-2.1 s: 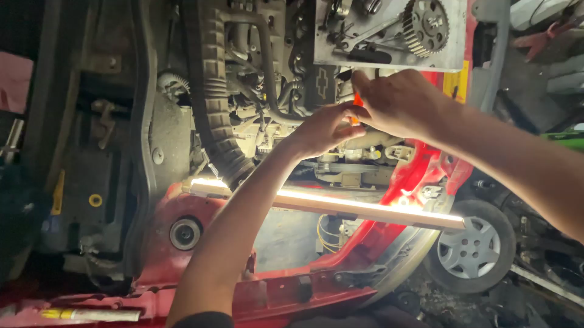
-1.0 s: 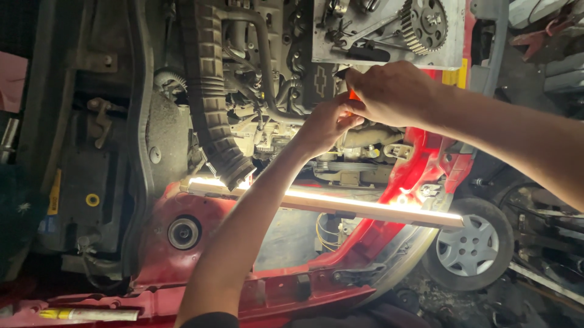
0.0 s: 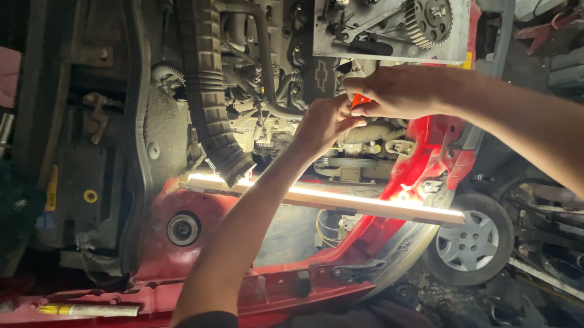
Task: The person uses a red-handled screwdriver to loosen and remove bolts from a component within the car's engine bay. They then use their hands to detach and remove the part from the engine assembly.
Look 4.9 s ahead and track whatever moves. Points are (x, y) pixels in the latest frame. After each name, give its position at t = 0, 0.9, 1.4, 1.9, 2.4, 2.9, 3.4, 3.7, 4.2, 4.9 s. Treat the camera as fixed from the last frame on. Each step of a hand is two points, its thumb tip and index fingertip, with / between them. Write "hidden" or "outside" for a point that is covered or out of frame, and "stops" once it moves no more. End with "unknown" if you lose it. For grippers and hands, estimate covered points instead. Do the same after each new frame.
red-handled screwdriver: (355, 106) (358, 102) (361, 101) (352, 106) (349, 106) (353, 106) (346, 102) (353, 94) stops
left hand: (356, 119)/(355, 111) (364, 119)/(367, 111) (358, 115)/(365, 104) (356, 116)/(361, 112) (363, 120)/(358, 104) (359, 117)/(354, 116) (357, 118)/(355, 118) (351, 120)/(353, 118) (354, 117)/(346, 125) (352, 121)/(349, 119)
right hand: (357, 112)/(360, 104) (354, 111)/(365, 101) (356, 107)/(371, 91) (338, 105)/(341, 91) (341, 73)/(362, 94) (340, 62)/(354, 99) (340, 61)/(341, 95) (329, 85)/(333, 83) (342, 75)/(338, 76) (345, 79)/(335, 85)

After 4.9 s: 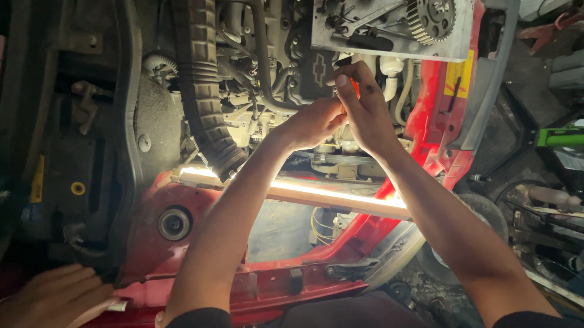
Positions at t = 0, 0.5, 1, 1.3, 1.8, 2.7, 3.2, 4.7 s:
red-handled screwdriver: (351, 96) (351, 96) (352, 96) (351, 96) (348, 107) (348, 107) (344, 104) (358, 108)
left hand: (349, 120)/(345, 118) (348, 120)/(339, 122) (348, 120)/(345, 119) (349, 120)/(345, 119) (354, 124)/(360, 119) (354, 126)/(358, 113) (346, 128)/(344, 130) (331, 170)/(326, 181)
right hand: (341, 78)/(332, 84) (341, 77)/(330, 82) (341, 76)/(330, 80) (341, 76)/(328, 79) (349, 70)/(341, 82) (342, 70)/(342, 98) (341, 66)/(332, 94) (353, 79)/(353, 96)

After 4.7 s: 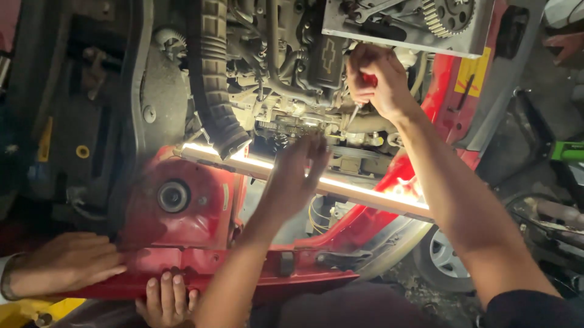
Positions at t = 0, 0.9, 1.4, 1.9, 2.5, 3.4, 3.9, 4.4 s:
red-handled screwdriver: (363, 93) (365, 78) (362, 73) (354, 72) (358, 88) (348, 84) (346, 92) (355, 85)
left hand: (330, 151)/(324, 163) (357, 106)/(356, 110) (356, 91)/(366, 81) (354, 100)/(356, 108) (363, 107)/(361, 117) (356, 95)/(349, 78) (350, 103)/(354, 101) (364, 94)/(362, 92)
right hand: (361, 63)/(359, 80) (348, 52)/(348, 56) (347, 43)/(347, 42) (330, 51)/(333, 52) (357, 46)/(355, 76) (347, 60)/(338, 54) (344, 61)/(338, 56) (370, 55)/(355, 54)

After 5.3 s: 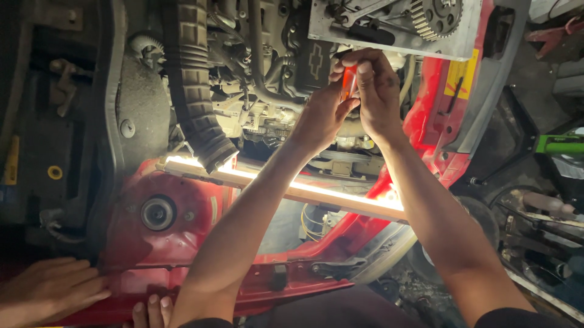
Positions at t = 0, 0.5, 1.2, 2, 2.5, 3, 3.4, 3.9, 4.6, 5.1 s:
left hand: (355, 99)/(355, 90) (320, 177)/(319, 191) (343, 148)/(336, 148) (343, 140)/(348, 146) stops
right hand: (362, 65)/(346, 63) (370, 62)/(358, 62) (366, 60)/(365, 59) (360, 64)/(354, 56) (369, 57)/(355, 59) (365, 59)/(352, 59) (364, 57)/(358, 52) (367, 53)/(352, 67) (345, 62)/(340, 58) (364, 58)/(339, 64)

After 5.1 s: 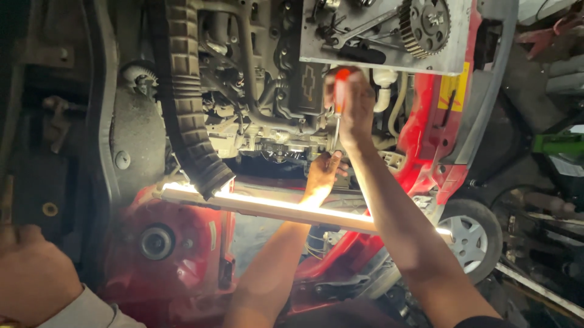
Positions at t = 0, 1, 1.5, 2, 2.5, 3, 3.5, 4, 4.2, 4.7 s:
red-handled screwdriver: (339, 106) (358, 107) (357, 108) (349, 107) (347, 108) (339, 110) (357, 103) (361, 107) (358, 106) (352, 108)
right hand: (353, 79)/(329, 84) (379, 80)/(359, 77) (368, 82)/(353, 79) (358, 82)/(332, 81) (366, 84)/(338, 87) (361, 70)/(328, 87) (391, 69)/(357, 76) (381, 69)/(357, 83) (376, 69)/(352, 83) (366, 70)/(344, 85)

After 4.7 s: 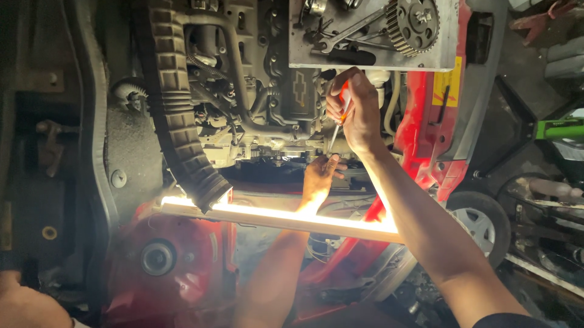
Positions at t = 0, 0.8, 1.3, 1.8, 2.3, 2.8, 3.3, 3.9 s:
left hand: (336, 155)/(340, 161) (337, 155)/(340, 161) (337, 156)/(338, 162) (337, 155)/(338, 162) (328, 155)/(343, 162) stops
right hand: (355, 74)/(334, 90) (353, 71)/(333, 86) (351, 75)/(333, 90) (345, 78)/(330, 90) (345, 73)/(334, 78) (344, 73)/(331, 81) (349, 75)/(332, 79) (354, 70)/(321, 84)

